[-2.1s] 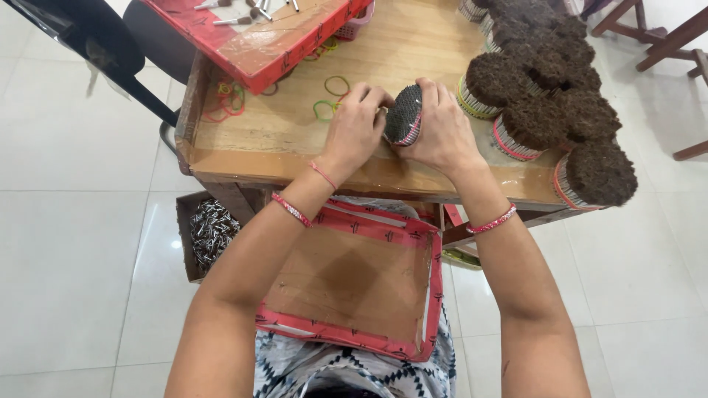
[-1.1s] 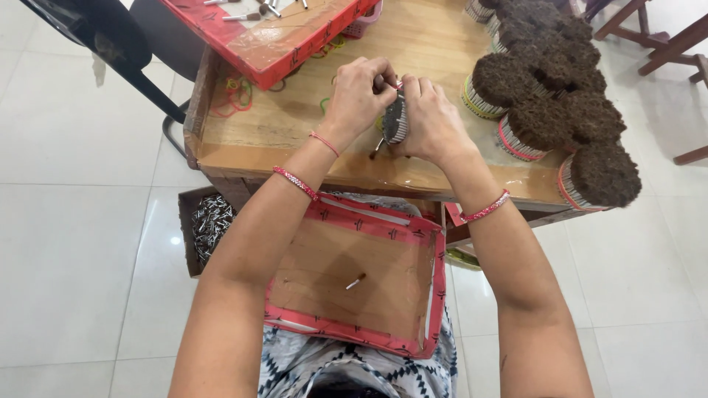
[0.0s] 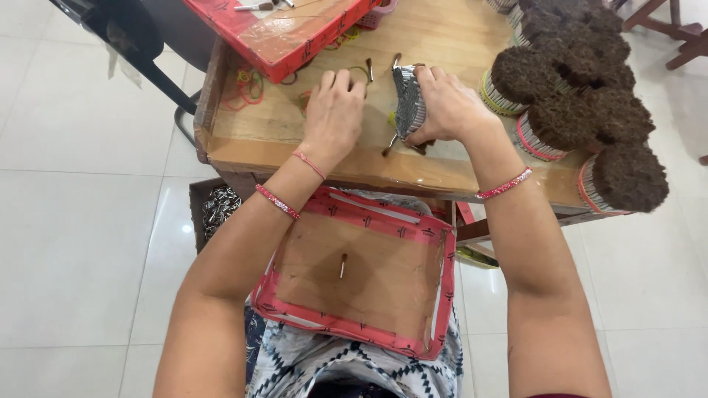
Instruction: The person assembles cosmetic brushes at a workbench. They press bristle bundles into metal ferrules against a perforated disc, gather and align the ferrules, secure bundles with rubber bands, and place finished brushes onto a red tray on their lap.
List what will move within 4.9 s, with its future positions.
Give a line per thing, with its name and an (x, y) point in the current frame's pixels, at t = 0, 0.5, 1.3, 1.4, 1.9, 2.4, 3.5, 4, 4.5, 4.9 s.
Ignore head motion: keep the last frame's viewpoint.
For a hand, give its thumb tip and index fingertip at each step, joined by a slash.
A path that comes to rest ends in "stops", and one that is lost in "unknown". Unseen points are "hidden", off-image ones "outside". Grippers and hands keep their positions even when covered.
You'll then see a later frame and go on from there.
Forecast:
large bundle of brush heads: (409, 103) (407, 104) (411, 104) (415, 104) (439, 102) (439, 102) (439, 102) (439, 102) (436, 115) (432, 112)
single brush head with silver ferrule: (389, 145) (389, 145) (403, 158) (404, 153) (402, 151) (399, 149) hidden hidden hidden hidden
single brush head with silver ferrule: (370, 70) (370, 70) (370, 70) (370, 70) (370, 70) (370, 70) hidden (422, 42) hidden hidden
single brush head with silver ferrule: hidden hidden hidden hidden hidden (440, 178) (437, 159) stops
yellow rubber band: (392, 117) (379, 120) (354, 117) stops
left hand: (355, 101)/(359, 94) (363, 109)/(364, 107) (387, 145)/(387, 134) (395, 154)/(395, 140) (412, 153)/(410, 144) (395, 145)/(394, 137) (399, 76)/(398, 56) (421, 46)/(424, 34) (426, 60)/(428, 55) (427, 42)/(419, 37)
right hand: (410, 144)/(421, 69) (410, 151)/(421, 84) (413, 163)/(425, 61) (415, 164)/(432, 56) (428, 150)/(457, 97) (441, 196)/(462, 150) (484, 145)/(487, 138) (480, 106)/(478, 100) (478, 63)/(449, 70) (479, 57)/(439, 62)

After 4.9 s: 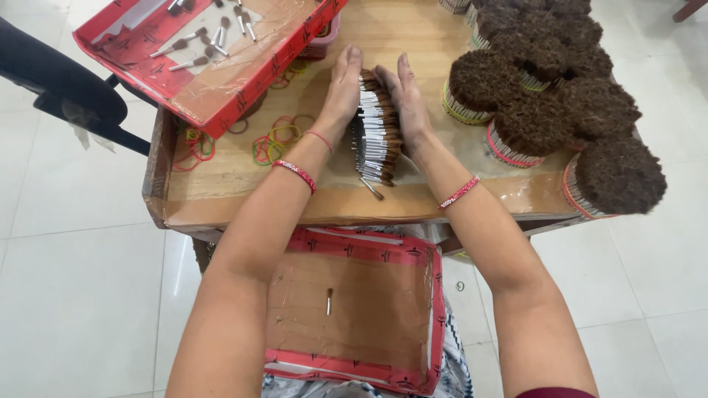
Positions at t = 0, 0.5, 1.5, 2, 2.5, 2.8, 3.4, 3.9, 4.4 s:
large bundle of brush heads: (375, 127) (371, 123) (380, 135) (370, 123) (373, 166) (366, 176) (366, 176) (382, 133) (378, 116)
single brush head with silver ferrule: (329, 301) (329, 301) (329, 301) (329, 301) (329, 301) (336, 273) (358, 193) (363, 176) hidden
left hand: (353, 52)/(351, 45) (304, 64)/(321, 60) (339, 121)/(355, 96) (274, 173)/(305, 142) (311, 276)/(316, 262) (340, 301)/(340, 287) (344, 192)/(351, 182) (347, 188)/(349, 167) (339, 209)/(334, 195)
right hand: (406, 60)/(374, 69) (383, 148)/(410, 79) (405, 131)/(410, 95) (351, 156)/(366, 108) (353, 172)/(375, 144) (364, 260)/(372, 234) (366, 233)/(385, 202) (379, 183)/(385, 134) (383, 178)/(373, 136)

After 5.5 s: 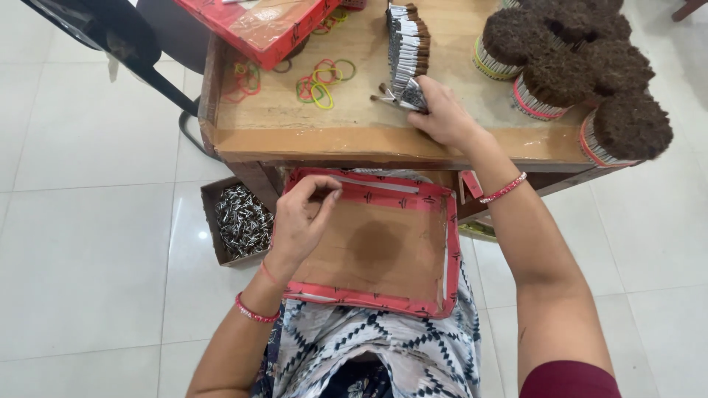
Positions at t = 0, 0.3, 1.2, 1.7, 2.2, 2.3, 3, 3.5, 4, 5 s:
small bunch of brush heads: (414, 97) (431, 98) (433, 102) (441, 98) (446, 101) (442, 110) (390, 213) (377, 256) (380, 259) (362, 272)
left hand: (337, 192)/(336, 185) (385, 131)/(388, 97) (428, 79)/(426, 73) (424, 123)/(416, 99) (402, 113)/(399, 110) (398, 110)/(393, 109) (368, 230)/(366, 219) (346, 249)/(346, 238) (370, 274)/(366, 234) (366, 296)/(382, 262)
right hand: (409, 114)/(413, 92) (422, 101)/(418, 94) (420, 96)/(419, 87) (432, 84)/(426, 82) (442, 90)/(434, 89) (439, 99)/(430, 97) (383, 206)/(376, 201) (371, 248)/(362, 242) (370, 250)/(361, 245) (354, 272)/(349, 258)

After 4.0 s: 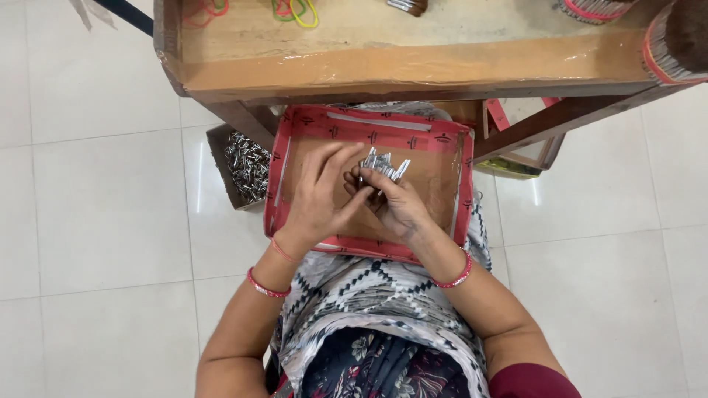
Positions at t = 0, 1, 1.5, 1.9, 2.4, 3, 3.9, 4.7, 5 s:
small bunch of brush heads: (379, 177) (363, 195) (364, 196) (368, 197) (371, 198) (389, 170) outside (418, 10) (394, 163)
left hand: (367, 191)/(358, 143) (367, 218)/(381, 178) (368, 223)/(388, 164) (370, 225)/(391, 161) (368, 219)/(388, 173) (376, 209)/(379, 141) (329, 158)/(333, 147) (352, 138)/(326, 81) (392, 191)/(404, 126)
right hand: (370, 172)/(361, 168) (356, 197)/(350, 184) (360, 191)/(351, 184) (360, 196)/(353, 186) (363, 192)/(358, 185) (376, 170)/(371, 162) outside (401, 13)/outside (385, 158)/(377, 142)

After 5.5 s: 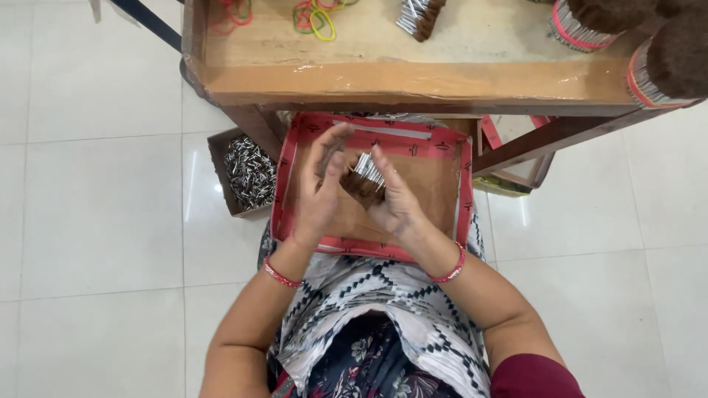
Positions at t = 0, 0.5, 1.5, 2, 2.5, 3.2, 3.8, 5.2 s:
small bunch of brush heads: (366, 178) (368, 182) (371, 180) (373, 180) (392, 190) (393, 187) (378, 181) (393, 194)
left hand: (345, 160)/(351, 130) (323, 142)/(347, 125) (350, 161)/(351, 149) (353, 154)/(364, 137) (386, 164)/(388, 140) (388, 156)/(387, 135) (378, 145)/(376, 127) (397, 165)/(392, 141)
right hand: (379, 155)/(357, 159) (391, 159)/(368, 154) (388, 161)/(375, 155) (395, 161)/(373, 154) (390, 164)/(372, 149) (392, 158)/(374, 146) (390, 160)/(371, 148) (396, 166)/(369, 144)

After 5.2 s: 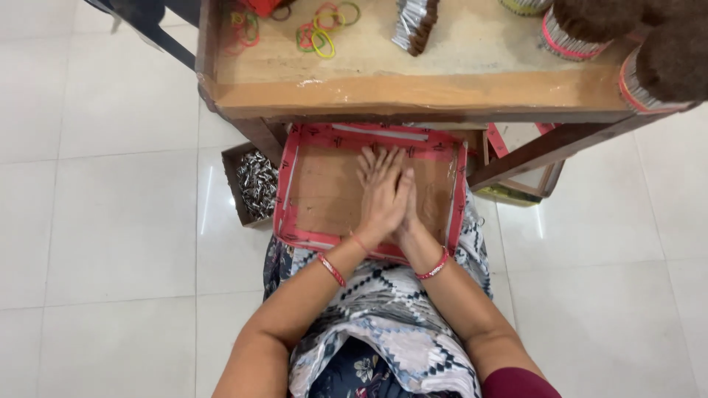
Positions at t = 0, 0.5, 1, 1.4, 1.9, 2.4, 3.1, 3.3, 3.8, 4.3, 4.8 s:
small bunch of brush heads: (398, 197) (381, 183) (380, 184) (377, 184) (375, 183) (372, 190) (370, 192) (375, 192) (372, 192) stops
left hand: (401, 168)/(395, 145) (356, 159)/(363, 145) (367, 201)/(362, 197) (365, 199)/(360, 197) (362, 199)/(357, 197) (339, 179)/(343, 166) (348, 168)/(350, 147) (361, 177)/(356, 157) (369, 197)/(372, 188) (369, 202)/(366, 194) (364, 208)/(356, 199)
right hand: (400, 169)/(373, 149) (404, 161)/(380, 146) (397, 166)/(382, 158) (401, 165)/(378, 158) (405, 166)/(375, 159) (401, 171)/(376, 165) (386, 172)/(369, 166) (391, 170)/(371, 164) (388, 173)/(369, 165) (395, 172)/(367, 165) (394, 171)/(369, 164)

